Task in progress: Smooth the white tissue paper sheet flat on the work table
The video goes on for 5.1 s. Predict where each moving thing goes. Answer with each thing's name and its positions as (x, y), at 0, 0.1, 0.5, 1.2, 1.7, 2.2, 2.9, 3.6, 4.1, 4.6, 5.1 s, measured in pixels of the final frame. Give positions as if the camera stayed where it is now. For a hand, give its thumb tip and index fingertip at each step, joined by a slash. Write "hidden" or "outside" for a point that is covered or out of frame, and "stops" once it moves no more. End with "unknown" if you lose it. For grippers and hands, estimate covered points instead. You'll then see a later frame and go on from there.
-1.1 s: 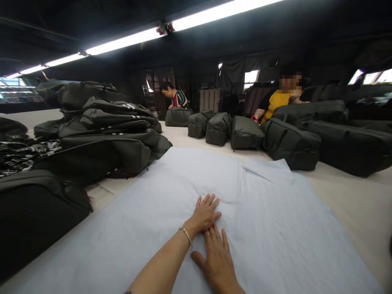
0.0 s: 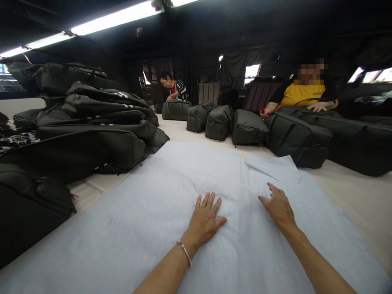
white tissue paper sheet: (205, 212) (205, 211) (207, 210) (204, 211) (203, 212) (205, 209) (206, 208) (205, 209) (198, 215) stops
left hand: (225, 219)/(221, 199) (226, 220)/(222, 199) (228, 221)/(221, 199) (215, 207)/(216, 198) (204, 197)/(205, 187) (225, 219)/(219, 197) (230, 226)/(220, 198) (223, 231)/(220, 209) (218, 227)/(220, 210) stops
right hand: (260, 194)/(266, 184) (252, 192)/(255, 181) (224, 205)/(229, 193) (224, 205)/(230, 193) (224, 204)/(230, 193) (225, 206)/(229, 194) (216, 194)/(218, 184) (229, 195)/(233, 185) unknown

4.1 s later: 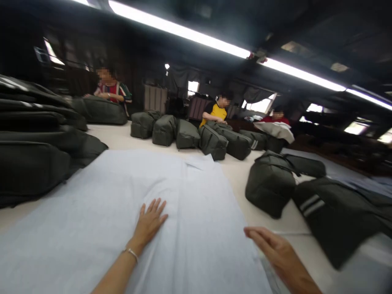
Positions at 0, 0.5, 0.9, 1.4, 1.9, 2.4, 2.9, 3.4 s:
right hand: (252, 235)/(246, 234) outside outside outside (214, 217)/(218, 225) (165, 181)/(169, 183) (166, 183)/(174, 182) (165, 189)/(166, 182)

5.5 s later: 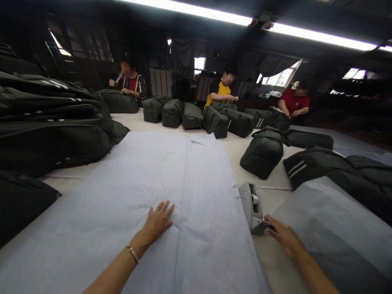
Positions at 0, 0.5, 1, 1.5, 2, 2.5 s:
left hand: (165, 222)/(173, 206) (170, 226)/(173, 207) (173, 225)/(174, 206) (175, 224)/(173, 205) (174, 226)/(172, 205) (173, 222)/(172, 205)

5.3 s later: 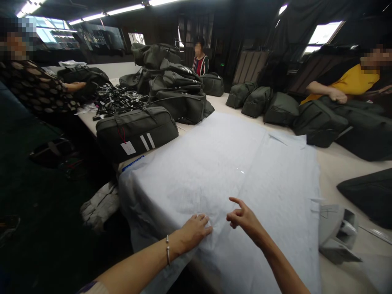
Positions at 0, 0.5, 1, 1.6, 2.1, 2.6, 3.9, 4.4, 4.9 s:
white tissue paper sheet: hidden (225, 187) (224, 182) (220, 163) (216, 172) (220, 175) (222, 187) (220, 192) (212, 189)
right hand: (230, 213)/(230, 201) (220, 210)/(221, 207) (237, 194)/(235, 198) (221, 181)/(227, 173) (231, 163)/(237, 158) (227, 170)/(232, 163) (197, 236)/(204, 213) (202, 228)/(204, 215) (201, 225)/(204, 214)

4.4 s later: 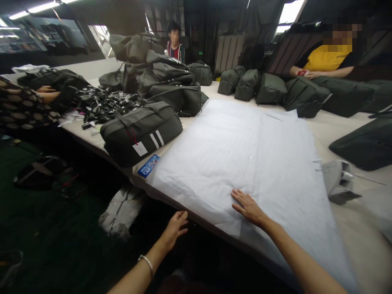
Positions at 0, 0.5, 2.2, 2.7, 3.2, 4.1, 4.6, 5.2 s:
white tissue paper sheet: (242, 170) (236, 168) (248, 142) (248, 142) (249, 166) (237, 171) (230, 169) (232, 167)
left hand: (186, 211)/(187, 213) (199, 203)/(196, 209) unknown

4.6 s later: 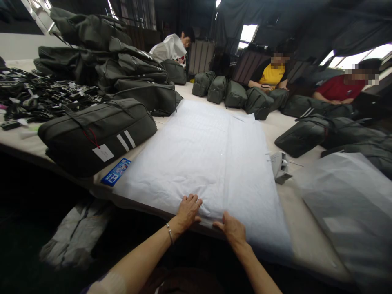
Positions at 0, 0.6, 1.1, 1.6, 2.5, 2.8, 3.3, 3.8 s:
white tissue paper sheet: (205, 167) (206, 165) (212, 164) (218, 162) (211, 165) (213, 164) (206, 166) (210, 162)
left hand: (200, 220)/(201, 204) (188, 212)/(191, 203) unknown
right hand: (216, 222)/(222, 223) (297, 170)/(295, 172) (290, 171)/(288, 174) (285, 184)/(290, 187) (212, 180)/(217, 182) (214, 179)/(219, 182) (220, 183)/(222, 183) unknown

